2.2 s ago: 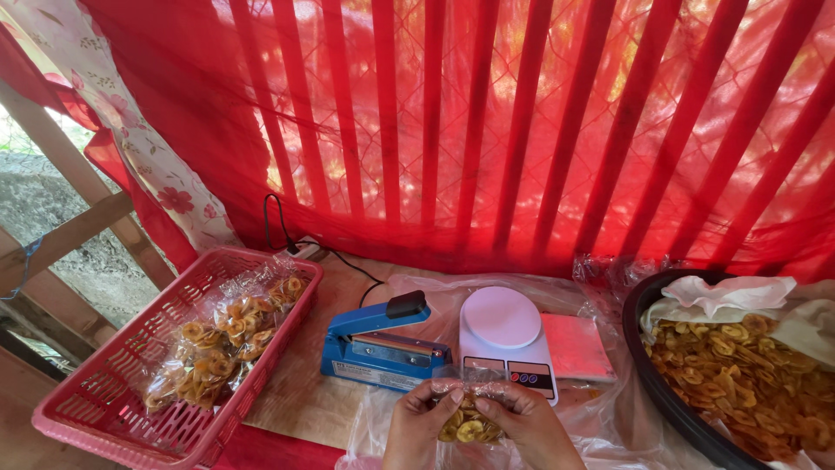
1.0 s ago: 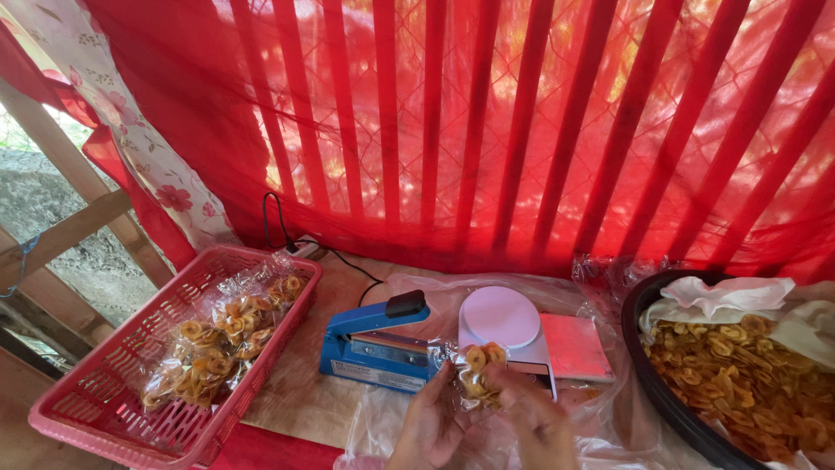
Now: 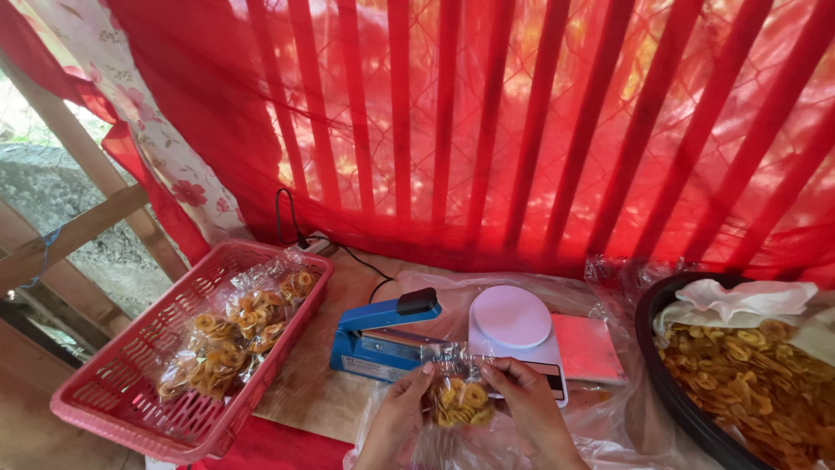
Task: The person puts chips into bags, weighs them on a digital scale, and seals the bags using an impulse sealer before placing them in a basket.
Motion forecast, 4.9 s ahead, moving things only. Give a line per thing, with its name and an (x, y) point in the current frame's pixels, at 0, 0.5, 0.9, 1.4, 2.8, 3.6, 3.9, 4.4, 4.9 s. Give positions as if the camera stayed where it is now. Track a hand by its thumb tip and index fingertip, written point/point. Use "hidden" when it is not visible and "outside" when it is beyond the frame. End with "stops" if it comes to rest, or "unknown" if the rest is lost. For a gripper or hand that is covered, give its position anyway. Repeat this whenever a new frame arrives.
clear bag of banana chips: (459, 396) (416, 386) (411, 378) (395, 366) (396, 367) (395, 365) (396, 365) (395, 362) (403, 367)
left hand: (428, 368)/(449, 372) (408, 384)/(399, 373) (401, 368)/(390, 364) (385, 351)/(376, 353) (380, 354)/(375, 357) (362, 360)/(375, 366) (372, 361)/(386, 356) (377, 363)/(388, 358) (391, 364)/(401, 356)
right hand: (489, 370)/(482, 373) (441, 352)/(442, 345) (428, 303)/(420, 284) (434, 334)/(422, 316) (437, 343)/(425, 324) (446, 344)/(432, 330) (447, 344)/(432, 329) (447, 344)/(432, 329) (434, 328)/(420, 308)

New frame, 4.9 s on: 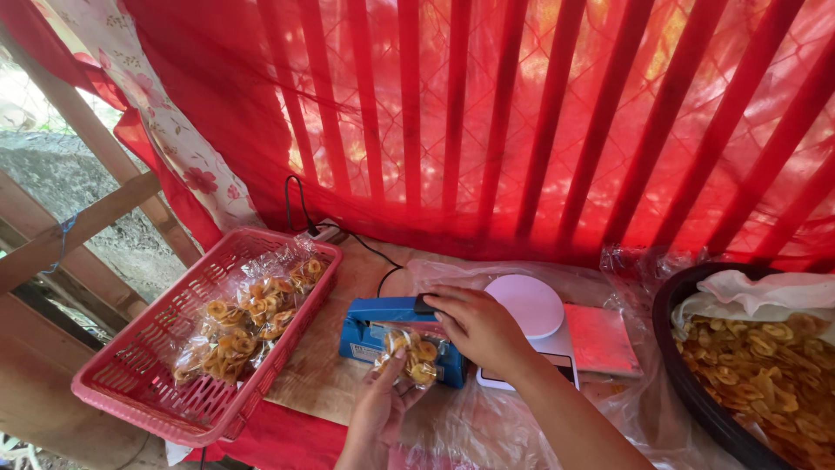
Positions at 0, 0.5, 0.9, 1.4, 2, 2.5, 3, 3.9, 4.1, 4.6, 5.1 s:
clear bag of banana chips: (410, 356) (454, 373) (458, 391) (456, 403) (457, 403) (460, 406) (467, 407) (479, 391) (479, 393) (477, 395) (483, 390)
left hand: (398, 353)/(408, 345) (445, 386)/(442, 363) (450, 393)/(447, 376) (441, 388)/(443, 378) (443, 386)/(446, 379) (445, 388)/(448, 384) (445, 386)/(451, 386) (463, 374)/(467, 369) (458, 371)/(466, 372) (460, 365)/(467, 366) (453, 362)/(469, 362)
right hand: (441, 318)/(428, 298) (486, 356)/(475, 350) (473, 386)/(468, 357) (469, 397)/(462, 383) (471, 394)/(463, 382) (477, 391)/(468, 378) (493, 379)/(476, 378) (492, 383)/(488, 368) (491, 384)/(486, 368) (493, 384)/(486, 372) (514, 367)/(499, 365)

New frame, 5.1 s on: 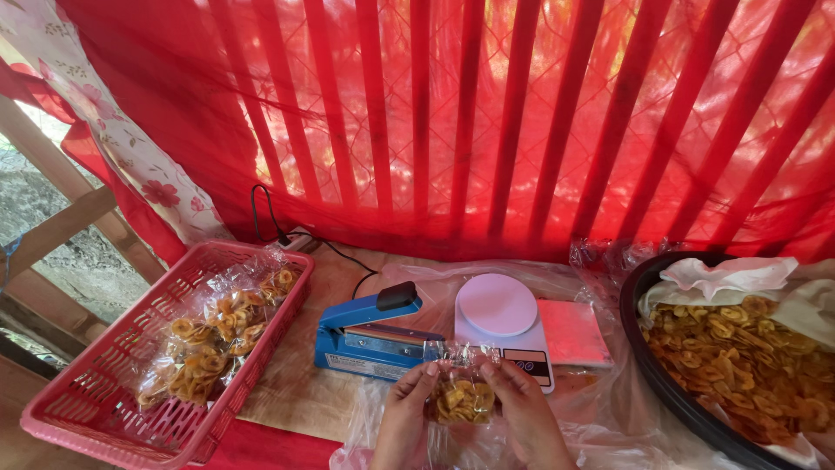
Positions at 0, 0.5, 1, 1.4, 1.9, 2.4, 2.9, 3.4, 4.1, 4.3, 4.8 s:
clear bag of banana chips: (462, 393) (396, 390) (395, 445) (381, 444) (384, 442) (385, 440) (384, 440) (389, 441) (394, 443) (390, 432) (408, 385)
blue impulse sealer: (377, 341) (377, 341) (378, 346) (360, 346) (368, 342) (369, 342) (368, 341) (370, 340) (369, 332) stops
left hand: (430, 367)/(446, 366) (368, 363)/(381, 360) (383, 392)/(401, 390) (364, 375)/(399, 398) (364, 371)/(389, 384) (366, 370)/(392, 386) (366, 370)/(393, 383) (372, 373)/(397, 378) (372, 382)/(403, 384) (363, 378)/(377, 371) (365, 356)/(370, 339)
right hand: (491, 368)/(476, 367) (491, 362)/(486, 348) (421, 389)/(440, 329) (404, 393)/(421, 328) (435, 385)/(429, 360) (437, 381)/(431, 361) (436, 382)/(430, 362) (409, 393)/(424, 327) (412, 375)/(424, 309) (416, 369)/(428, 313) (423, 366)/(423, 363)

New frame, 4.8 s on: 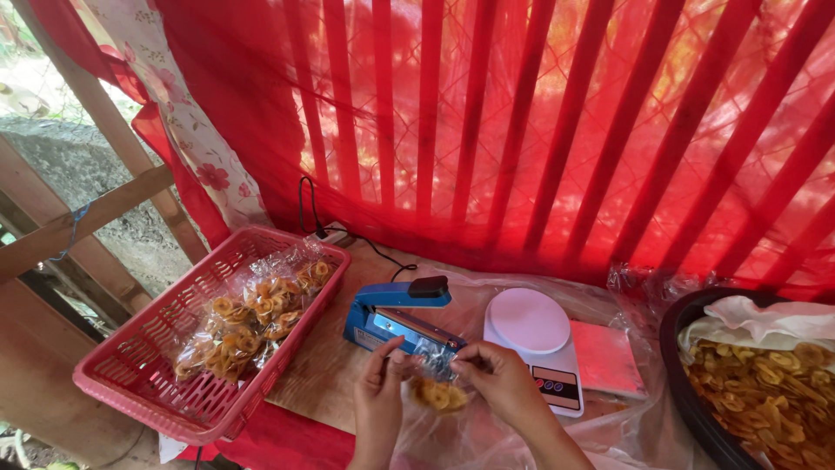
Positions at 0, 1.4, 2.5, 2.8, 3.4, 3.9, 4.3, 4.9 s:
clear bag of banana chips: (437, 385) (403, 349) (401, 347) (401, 348) (402, 346) (401, 349) (401, 350) (430, 367)
left hand: (398, 352)/(403, 336) (393, 342)/(395, 337) (383, 341)/(392, 339) (372, 343)/(389, 339) (372, 340)/(387, 336) (386, 341)/(393, 339) (395, 342)/(397, 338) (420, 376)/(420, 356)
right hand: (453, 368)/(453, 366) (436, 322)/(429, 297) (442, 333)/(436, 310) (445, 331)/(437, 310) (448, 329)/(436, 308) (448, 331)/(435, 310) (444, 324)/(434, 307) (484, 330)/(479, 319)

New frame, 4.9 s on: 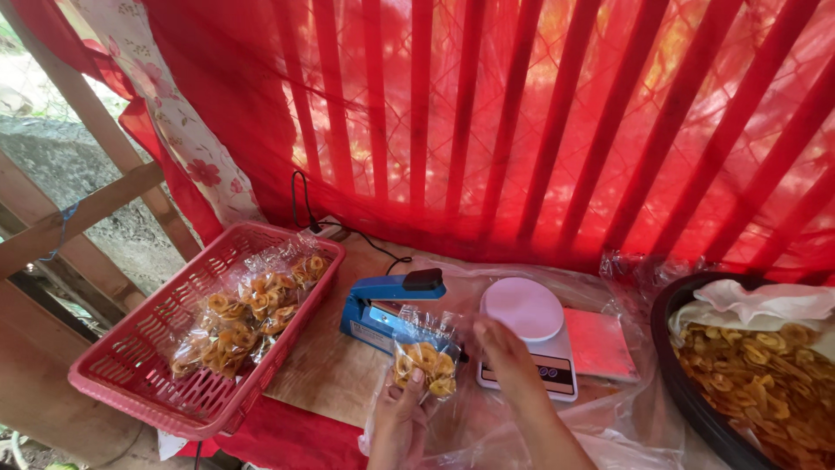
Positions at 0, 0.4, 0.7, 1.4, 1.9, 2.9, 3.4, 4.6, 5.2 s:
clear bag of banana chips: (425, 364) (444, 371) (454, 379) (464, 389) (464, 392) (468, 401) hidden hidden hidden
left hand: (416, 373)/(416, 353) (436, 383)/(433, 364) (448, 392)/(444, 369) (454, 383)/(454, 371) (447, 375)/(454, 370) (457, 385)/(463, 375) (283, 283)/(218, 275) (411, 372)/(395, 336) outside/(523, 469)
right hand: (478, 326)/(474, 315) (495, 358)/(481, 355) (481, 365)/(472, 360) (481, 386)/(473, 374) (485, 386)/(477, 375) (479, 394)/(473, 380) (520, 383)/(516, 363) (612, 381)/(605, 369) (603, 373)/(601, 363)

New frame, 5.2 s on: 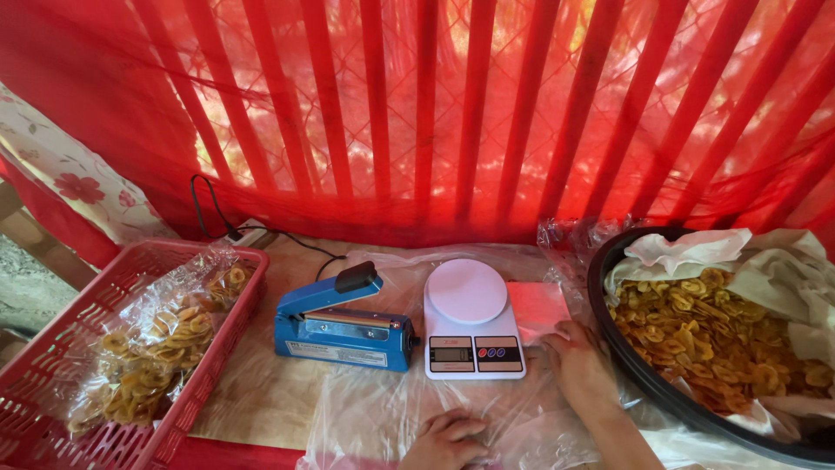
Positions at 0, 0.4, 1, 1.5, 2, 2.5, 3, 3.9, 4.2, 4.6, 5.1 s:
empty clear plastic bag: hidden (546, 350) (558, 354) (527, 391) (513, 387) (500, 379) (512, 386) (499, 392) (502, 386) (499, 383) (506, 384)
left hand: (474, 463)/(483, 454) (495, 408)/(501, 393) (523, 367)/(525, 336) (509, 359)/(506, 367) (506, 354)/(511, 358) (479, 337)/(481, 333) (498, 337)/(497, 359) (459, 325)/(468, 361) (502, 359)/(500, 351) (510, 366)/(491, 367) (507, 361)/(498, 358)
right hand: (547, 347)/(545, 338) (550, 353)/(543, 341) (598, 329)/(590, 325) (584, 346)/(612, 323) (510, 379)/(520, 350) (532, 365)/(524, 357) (531, 359)/(525, 361) (520, 350)/(528, 353) (517, 359)/(532, 372) (509, 355)/(516, 351) (518, 363)/(531, 350)

